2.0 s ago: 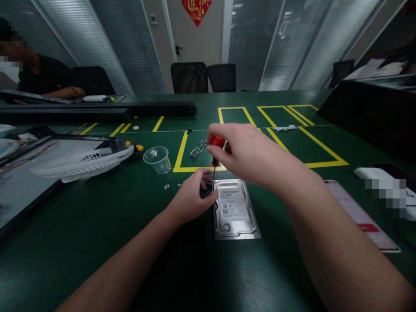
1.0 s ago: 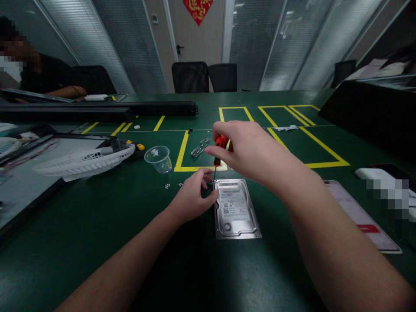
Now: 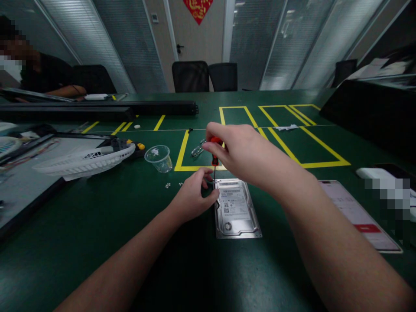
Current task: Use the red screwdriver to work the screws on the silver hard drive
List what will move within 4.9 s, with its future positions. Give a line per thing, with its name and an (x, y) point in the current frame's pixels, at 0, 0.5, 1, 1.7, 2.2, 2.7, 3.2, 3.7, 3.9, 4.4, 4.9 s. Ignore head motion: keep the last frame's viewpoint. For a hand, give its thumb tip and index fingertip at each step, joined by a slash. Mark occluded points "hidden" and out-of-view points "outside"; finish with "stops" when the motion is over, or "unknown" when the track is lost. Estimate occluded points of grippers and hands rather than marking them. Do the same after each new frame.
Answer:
right hand: (206, 144)/(207, 146) (199, 148)/(210, 152) (208, 146)/(210, 144) (215, 142)/(204, 142) (210, 144)/(207, 146) (211, 142)/(208, 144) (203, 148)/(208, 150) (213, 143)/(210, 143) stops

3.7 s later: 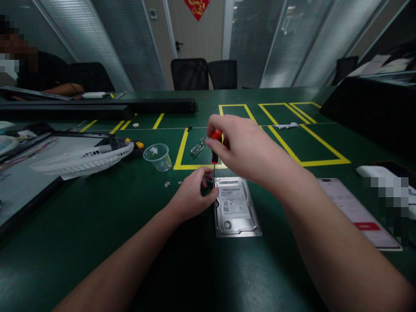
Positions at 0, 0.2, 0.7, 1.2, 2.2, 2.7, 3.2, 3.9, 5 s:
right hand: (211, 140)/(208, 140) (214, 140)/(210, 141) (215, 137)/(205, 139) (213, 139)/(208, 140) (206, 143)/(206, 146) (203, 139)/(205, 144) (202, 138)/(207, 147) (205, 140)/(205, 143) (208, 137)/(205, 145)

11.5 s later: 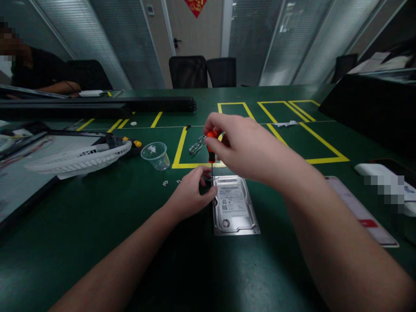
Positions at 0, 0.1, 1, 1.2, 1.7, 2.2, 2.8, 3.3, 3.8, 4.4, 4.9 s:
right hand: (211, 138)/(207, 139) (211, 139)/(210, 140) (211, 138)/(206, 140) (210, 138)/(210, 141) (206, 138)/(206, 147) (209, 141)/(208, 146) (212, 140)/(204, 143) (210, 141)/(205, 145) (203, 147)/(207, 149) (213, 142)/(210, 141) (211, 141)/(205, 142)

